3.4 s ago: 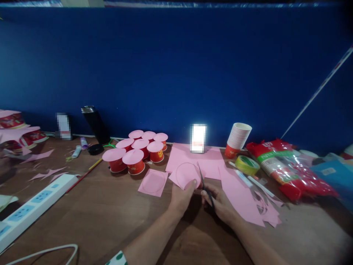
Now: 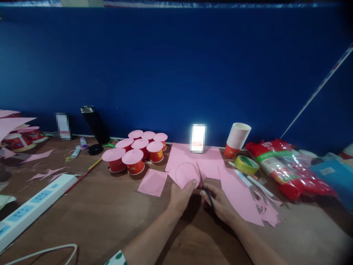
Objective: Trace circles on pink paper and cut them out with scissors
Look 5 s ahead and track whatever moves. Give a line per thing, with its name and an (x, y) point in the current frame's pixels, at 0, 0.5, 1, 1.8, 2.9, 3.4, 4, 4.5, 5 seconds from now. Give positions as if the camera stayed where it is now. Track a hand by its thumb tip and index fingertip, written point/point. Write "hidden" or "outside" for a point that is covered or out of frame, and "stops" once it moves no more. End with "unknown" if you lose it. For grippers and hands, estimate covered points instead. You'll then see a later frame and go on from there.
black-handled scissors: (203, 185) (203, 185) (203, 185) (212, 180) (209, 178) (207, 178) stops
pink paper piece with traced circle: (185, 175) (186, 175) (186, 175) (187, 176) (179, 162) (182, 165) (183, 164) stops
left hand: (196, 180)/(193, 176) (196, 180)/(194, 176) (197, 180)/(195, 177) (196, 179)/(194, 176) (184, 167)/(183, 169) (187, 170)/(184, 175) (187, 170)/(185, 174) (189, 172)/(188, 177) (189, 172)/(188, 175)
right hand: (201, 191)/(196, 188) (201, 191)/(196, 188) (200, 192)/(195, 188) (208, 182)/(205, 178) (206, 182)/(211, 186) (205, 184)/(205, 177) (204, 185)/(206, 172) (206, 184)/(204, 175) (205, 183)/(202, 175)

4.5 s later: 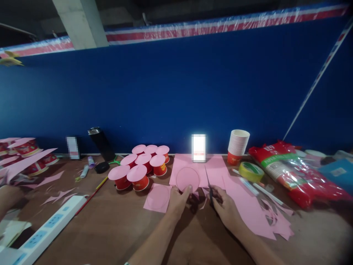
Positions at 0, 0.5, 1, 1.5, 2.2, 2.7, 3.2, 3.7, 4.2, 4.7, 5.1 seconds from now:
right hand: (211, 196)/(208, 186) (210, 195)/(206, 186) (209, 195)/(206, 186) (209, 196)/(206, 187) (209, 196)/(206, 188) (208, 194)/(207, 188) (208, 195)/(207, 188) (208, 195)/(207, 188) (207, 196)/(206, 189) (207, 196)/(204, 186) (203, 200)/(201, 190)

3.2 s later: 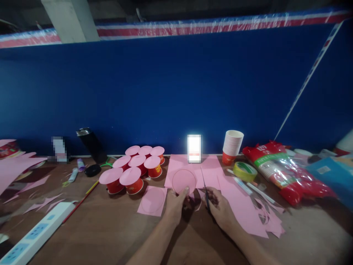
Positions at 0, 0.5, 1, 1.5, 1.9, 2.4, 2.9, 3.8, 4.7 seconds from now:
right hand: (204, 197)/(202, 190) (204, 197)/(202, 190) (203, 198)/(202, 190) (202, 198)/(200, 188) (199, 203)/(197, 192) (198, 203)/(194, 193) (197, 203)/(193, 195) stops

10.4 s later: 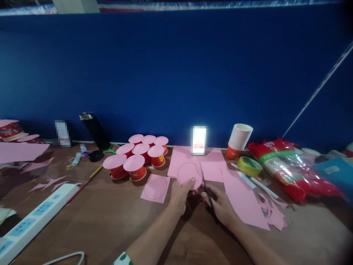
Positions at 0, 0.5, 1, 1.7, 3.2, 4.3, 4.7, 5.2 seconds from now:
black-handled scissors: (205, 185) (205, 185) (205, 185) (205, 185) (210, 185) (209, 185) (213, 184) (214, 182)
pink paper piece with traced circle: (189, 174) (189, 174) (189, 175) (189, 175) (189, 169) (192, 168) stops
right hand: (202, 193)/(198, 186) (202, 193)/(198, 186) (202, 193)/(198, 186) (202, 193)/(198, 186) (205, 190)/(202, 184) (205, 192)/(208, 183) (208, 188)/(217, 195) (209, 188)/(213, 188)

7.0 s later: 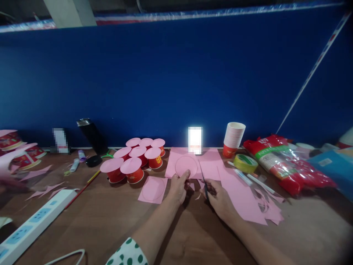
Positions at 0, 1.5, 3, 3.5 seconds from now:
left hand: (191, 169)/(185, 174) (188, 168)/(185, 171) (195, 172)/(192, 176) (187, 168)/(185, 171)
right hand: (201, 189)/(201, 181) (199, 193)/(195, 185) (203, 187)/(200, 180) (199, 191)/(197, 187)

